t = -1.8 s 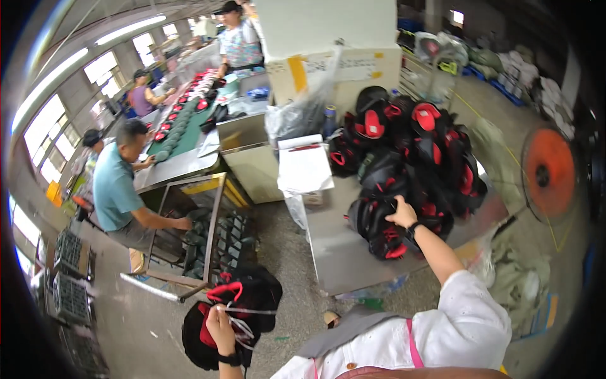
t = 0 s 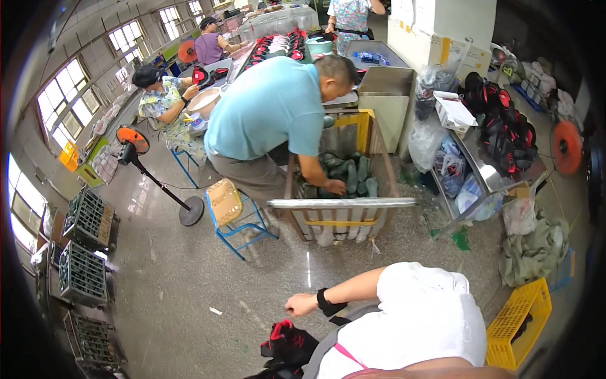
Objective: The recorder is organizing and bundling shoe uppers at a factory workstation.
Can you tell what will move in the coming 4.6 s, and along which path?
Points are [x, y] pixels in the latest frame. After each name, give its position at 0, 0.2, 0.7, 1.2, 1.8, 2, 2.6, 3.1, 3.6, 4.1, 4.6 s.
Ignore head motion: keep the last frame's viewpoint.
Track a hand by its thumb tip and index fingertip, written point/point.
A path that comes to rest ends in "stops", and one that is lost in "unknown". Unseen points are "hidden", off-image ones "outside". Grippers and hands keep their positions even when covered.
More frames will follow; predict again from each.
bundle of black and red shoe uppers: [289, 349] [255, 348] [162, 291] [120, 245] [111, 228] [107, 212] [94, 147] [121, 118] [141, 95] [168, 69] [188, 61]
bunch of white strings: hidden hidden [138, 296] [121, 269] [109, 247] [107, 242] [92, 177] [116, 148] [133, 123] [164, 96] [186, 80]
small black thread snips: hidden hidden hidden [140, 216] [115, 201] [115, 190] [109, 134] hidden hidden hidden [171, 75]
left hand: outside [243, 370]/[239, 364] [130, 281]/[134, 282] [103, 262]/[103, 261] [110, 255]/[112, 258] [102, 235]/[104, 237] [86, 173]/[88, 171] [114, 143]/[114, 143] [135, 117]/[135, 118] [166, 90]/[166, 90] [191, 72]/[190, 73]
right hand: [293, 316]/[293, 313] [262, 321]/[263, 318] [201, 278]/[204, 278] [136, 219]/[136, 221] [113, 200]/[114, 202] [114, 190]/[114, 191] [108, 136]/[108, 136] [134, 127]/[133, 125] [145, 101]/[144, 100] [160, 81]/[160, 80] [172, 73]/[173, 75]

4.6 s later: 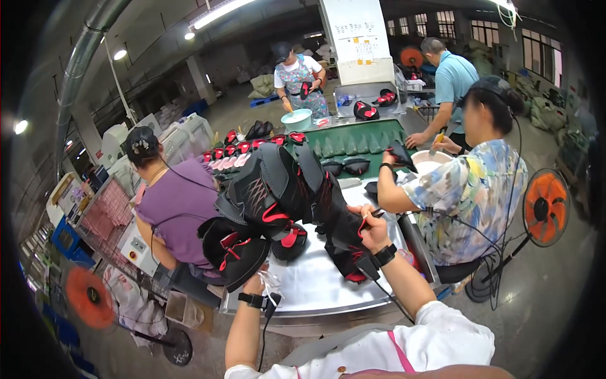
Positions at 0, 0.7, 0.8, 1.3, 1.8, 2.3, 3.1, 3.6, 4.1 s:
bundle of black and red shoe uppers: [284, 199] [327, 215] [326, 217] [325, 213] [316, 216] [313, 219] [316, 217] [317, 219] [324, 227]
bunch of white strings: [270, 283] [303, 240] [302, 244] [286, 243] [297, 241] [301, 250] [259, 242] [187, 309] [250, 276]
left hand: [259, 259]/[262, 259] [302, 228]/[305, 231] [298, 231]/[302, 234] [283, 241]/[285, 239] [294, 248]/[294, 234] [300, 255]/[298, 252] [255, 238]/[256, 230] [165, 298]/[165, 294] [246, 269]/[248, 265]
right hand: [368, 211]/[365, 218] [347, 228]/[343, 219] [342, 229]/[341, 221] [340, 230]/[341, 222] [293, 245]/[293, 237] [299, 236]/[297, 234] [302, 225]/[298, 225] [293, 254]/[300, 261] [322, 295]/[320, 297]

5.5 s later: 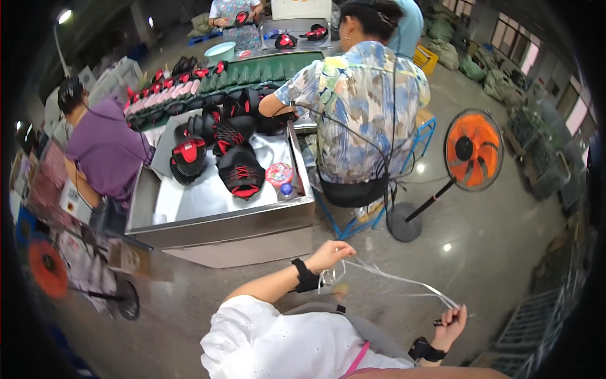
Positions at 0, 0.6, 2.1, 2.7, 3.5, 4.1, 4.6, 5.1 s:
bunch of white strings: [346, 268] [467, 260] [506, 149] [476, 100] [443, 61] [420, 41] [402, 22] [370, 29]
small black thread snips: [441, 321] hidden [515, 162] [477, 101] [447, 62] [426, 46] [403, 39] hidden
left hand: [353, 254]/[355, 257] [460, 272]/[451, 274] [505, 145]/[506, 150] [471, 88]/[470, 89] [438, 56]/[437, 57] [415, 34]/[414, 33] [398, 19]/[398, 19] [370, 27]/[362, 25]
right hand: [466, 306]/[461, 311] [486, 253]/[486, 258] [512, 164]/[511, 164] [477, 101]/[476, 104] [447, 62]/[444, 63] [426, 46]/[424, 47] [402, 39]/[401, 40] [377, 30]/[375, 29]

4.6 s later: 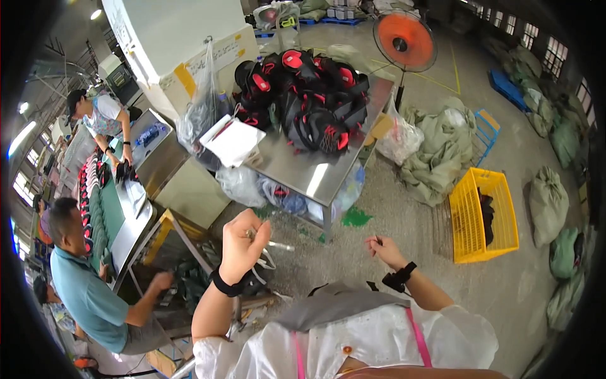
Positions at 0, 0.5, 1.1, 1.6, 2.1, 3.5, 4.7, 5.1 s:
bundle of black and red shoe uppers: [320, 125] [323, 121] [322, 134] [315, 118] [323, 126] [338, 117] [212, 157] [160, 130]
bunch of white strings: [263, 256] [293, 155] [294, 157] [296, 172] [308, 157] [304, 123] [171, 208] [139, 177]
left hand: [266, 227]/[258, 229] [300, 145]/[285, 131] [293, 145]/[285, 150] [310, 151]/[302, 155] [300, 148]/[302, 146] [311, 121]/[294, 118] [166, 188]/[163, 192] [128, 167]/[129, 173]
right hand: [372, 239]/[367, 240] [343, 153]/[343, 143] [337, 155]/[343, 146] [323, 121]/[325, 122] [326, 137]/[323, 132] [363, 121]/[355, 119] [251, 179]/[243, 175] [185, 134]/[182, 133]

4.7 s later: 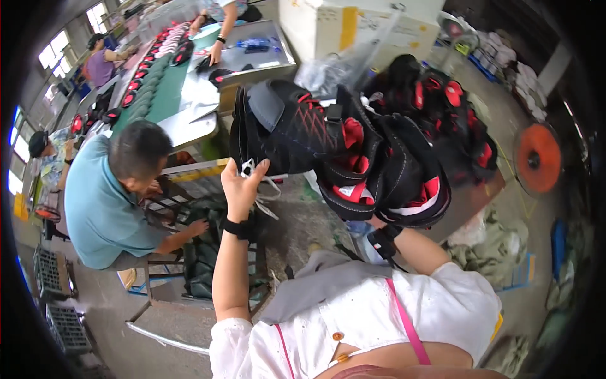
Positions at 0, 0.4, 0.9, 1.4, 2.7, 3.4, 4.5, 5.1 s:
bundle of black and red shoe uppers: [341, 152] [289, 62] [257, 43] [246, 74] [263, 57] stops
bunch of white strings: [258, 188] [229, 111] [215, 85] [222, 96] [267, 114] [346, 209] [460, 284] [483, 225]
small black thread snips: hidden hidden hidden hidden [294, 84] [383, 199] [481, 297] [493, 281]
left hand: [265, 157]/[258, 159] [220, 75]/[216, 82] [210, 50]/[207, 54] [214, 60]/[211, 60] [263, 63]/[267, 71] [368, 185]/[363, 181] [483, 284]/[482, 280] [493, 244]/[492, 244]
right hand: [360, 202]/[353, 188] [312, 84]/[307, 79] [276, 57]/[273, 54] [269, 59]/[266, 65] [283, 86]/[279, 86] [376, 200]/[376, 201] [480, 293]/[479, 292] [493, 276]/[490, 276]

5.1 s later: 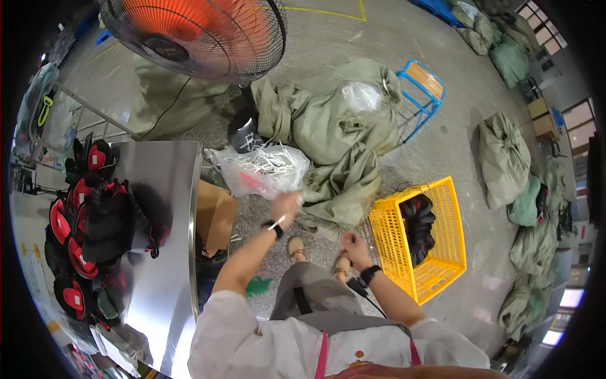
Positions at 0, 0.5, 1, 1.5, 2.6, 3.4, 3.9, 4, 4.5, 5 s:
large bundle of black and red shoe uppers: [417, 227] [417, 227] [417, 227] [411, 227] [481, 333] hidden outside outside [156, 375] [157, 368]
small black thread snips: [353, 240] [393, 283] hidden hidden hidden hidden hidden hidden hidden hidden
left hand: [296, 200]/[299, 196] [251, 180]/[237, 168] [252, 297]/[247, 296] [326, 336]/[322, 337] [335, 364]/[324, 359] outside/[213, 378] outside outside outside outside
right hand: [342, 239]/[343, 235] [387, 281]/[386, 282] [417, 261]/[414, 258] [398, 213]/[401, 208] unknown

